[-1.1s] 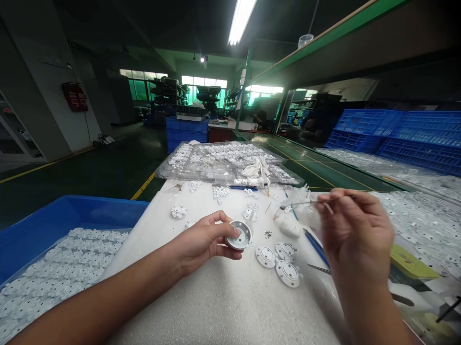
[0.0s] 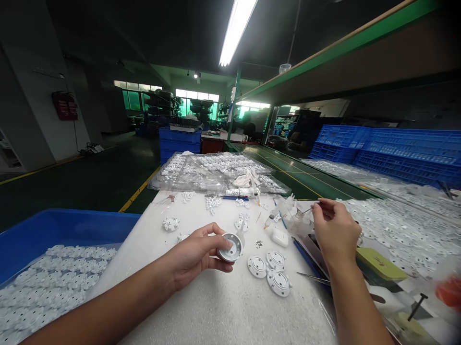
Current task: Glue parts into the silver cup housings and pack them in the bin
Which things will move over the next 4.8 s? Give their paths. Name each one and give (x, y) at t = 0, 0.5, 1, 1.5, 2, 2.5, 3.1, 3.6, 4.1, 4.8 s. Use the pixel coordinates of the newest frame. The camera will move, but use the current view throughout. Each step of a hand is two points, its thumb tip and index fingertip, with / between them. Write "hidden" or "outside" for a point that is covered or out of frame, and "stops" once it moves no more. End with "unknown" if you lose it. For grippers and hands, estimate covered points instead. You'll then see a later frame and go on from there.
white and silver cup housing: (230, 247) (230, 246) (236, 249) (237, 276) (242, 288) (252, 279) (252, 245) (245, 238) (252, 233) (228, 209)
small white plastic part: hidden hidden hidden hidden hidden (246, 204) (241, 228) (242, 235) hidden hidden
left hand: (234, 242)/(223, 238) (235, 241)/(223, 238) (240, 255)/(224, 248) (218, 232)/(221, 213) (238, 203)/(240, 202) (249, 205)/(242, 207) (243, 221)/(247, 223) (247, 234)/(247, 232) (252, 226)/(248, 226) (222, 213)/(228, 215)
right hand: (316, 204)/(319, 200) (311, 205)/(313, 198) (245, 256)/(241, 246) (248, 282)/(243, 261) (256, 292)/(244, 273) (264, 277)/(255, 265) (264, 246)/(260, 239) (254, 242)/(250, 233) (256, 238)/(256, 229) (238, 234)/(246, 221)

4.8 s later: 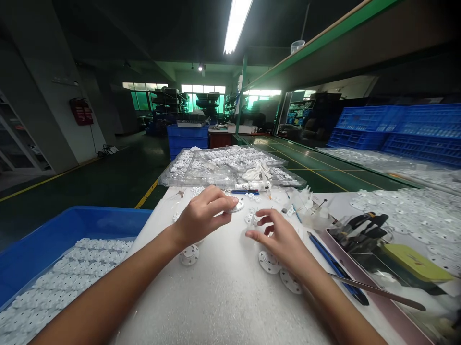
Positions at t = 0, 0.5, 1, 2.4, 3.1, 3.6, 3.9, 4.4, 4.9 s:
white and silver cup housing: (236, 204) (244, 218) (247, 242) (249, 245) (248, 243) (248, 243) (250, 240) (253, 241) (255, 240)
translucent glue squeeze bottle: (251, 225) (292, 210) (311, 225) (291, 226) (290, 228) (303, 214) (263, 222) (256, 222) (256, 222)
left hand: (230, 209)/(236, 210) (247, 218)/(238, 212) (250, 243)/(243, 237) (252, 244)/(246, 238) (251, 242)/(245, 238) (251, 244)/(244, 238) (251, 246)/(247, 239) (249, 246)/(254, 244) (250, 247)/(255, 241)
right hand: (248, 229)/(257, 216) (297, 205)/(286, 207) (302, 214)/(309, 212) (283, 217)/(289, 217) (280, 222)/(285, 220) (295, 203)/(294, 204) (259, 222)/(272, 216) (257, 228)/(259, 224) (304, 208)/(310, 200)

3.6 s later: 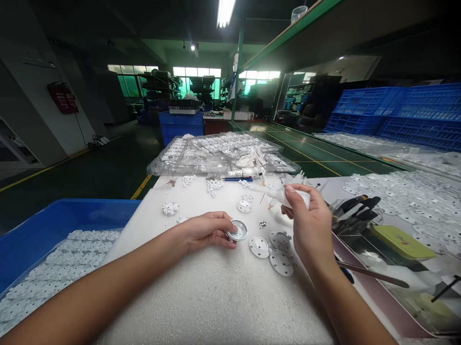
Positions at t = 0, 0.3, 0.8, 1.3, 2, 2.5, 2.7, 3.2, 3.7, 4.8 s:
white and silver cup housing: (237, 230) (239, 226) (242, 228) (242, 227) (230, 207) (235, 213) stops
thin metal applicator rod: hidden hidden hidden hidden (331, 188) (253, 190) (253, 191) (253, 191) (350, 164) hidden
translucent glue squeeze bottle: (294, 198) (254, 208) (249, 201) stops
left hand: (240, 230)/(234, 225) (240, 232)/(236, 226) (238, 233)/(242, 231) (237, 234)/(242, 228) (231, 205)/(220, 204) (236, 212)/(228, 209) (238, 213)/(229, 210) (237, 212)/(227, 210) (235, 210)/(226, 207) (238, 209)/(228, 205)
right hand: (287, 188)/(286, 189) (249, 208)/(263, 202) (247, 214)/(250, 211) (297, 193)/(303, 185) (330, 187)/(352, 157) (276, 213)/(276, 179) (273, 214)/(271, 179) (272, 215)/(270, 180) (322, 189)/(364, 153) (300, 195)/(306, 181)

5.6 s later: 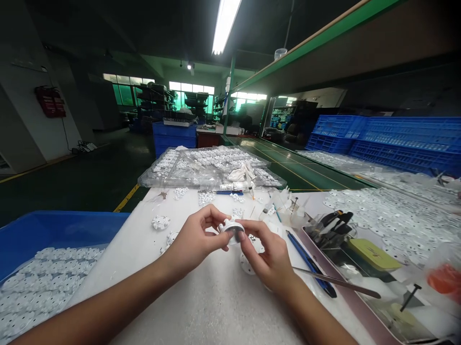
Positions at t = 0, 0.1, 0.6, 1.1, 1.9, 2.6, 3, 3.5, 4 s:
white and silver cup housing: (233, 231) (243, 233) (256, 232) (260, 228) (251, 246) (243, 244) (250, 240) (248, 240) (252, 238)
crumpled white cloth: (242, 174) (242, 174) (242, 174) (239, 185) (219, 248) (220, 260) (205, 269) (217, 188) (222, 154)
left hand: (236, 230)/(228, 226) (247, 233)/(240, 223) (241, 170)/(238, 177) unknown
right hand: (242, 239)/(237, 226) (250, 232)/(245, 222) (264, 231)/(261, 222) (268, 228)/(261, 218) (259, 238)/(251, 234) (249, 241)/(247, 239) (256, 235)/(252, 231) (254, 235)/(249, 230) (258, 237)/(254, 229)

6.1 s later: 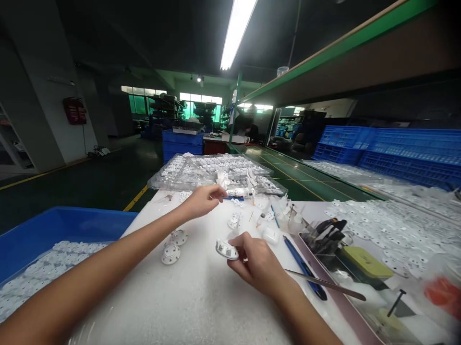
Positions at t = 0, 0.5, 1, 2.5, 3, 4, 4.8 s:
small white plastic part: hidden (238, 207) (231, 197) (220, 246) hidden hidden hidden
left hand: (217, 203)/(227, 202) (241, 205)/(236, 206) (235, 199)/(231, 199) (223, 243)/(220, 244) (224, 245)/(221, 243) (227, 244)/(223, 245) (227, 239)/(223, 239)
right hand: (236, 252)/(233, 248) (235, 254)/(235, 253) (237, 247)/(237, 242) (226, 252)/(224, 250) (227, 251)/(225, 249) (226, 251)/(225, 249) (230, 247)/(229, 242)

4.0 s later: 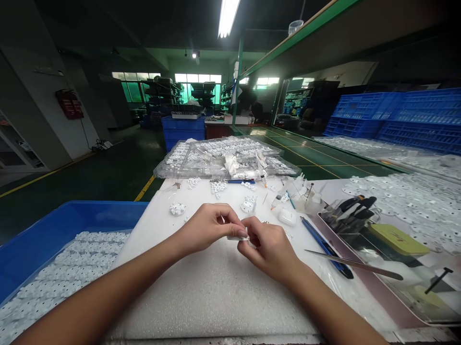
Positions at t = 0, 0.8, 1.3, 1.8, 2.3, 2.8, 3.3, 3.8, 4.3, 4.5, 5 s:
white and silver cup housing: (238, 236) (246, 231) (245, 231) (248, 228) (246, 228) (245, 234) (265, 234) (255, 234) (254, 226) stops
left hand: (248, 231)/(243, 232) (247, 225)/(241, 225) (247, 223)/(238, 227) (245, 223)/(243, 224) (244, 228)/(245, 224) (248, 193)/(243, 194) (269, 191)/(269, 188) (268, 187)/(267, 185) (256, 191)/(256, 188) (262, 192)/(257, 191) (249, 185)/(247, 186)
right hand: (245, 237)/(243, 235) (250, 233)/(247, 228) (248, 233)/(247, 228) (250, 231)/(248, 225) (250, 230)/(248, 224) (257, 235)/(250, 231) (270, 238)/(270, 231) (265, 237)/(260, 232) (264, 232)/(258, 226) stops

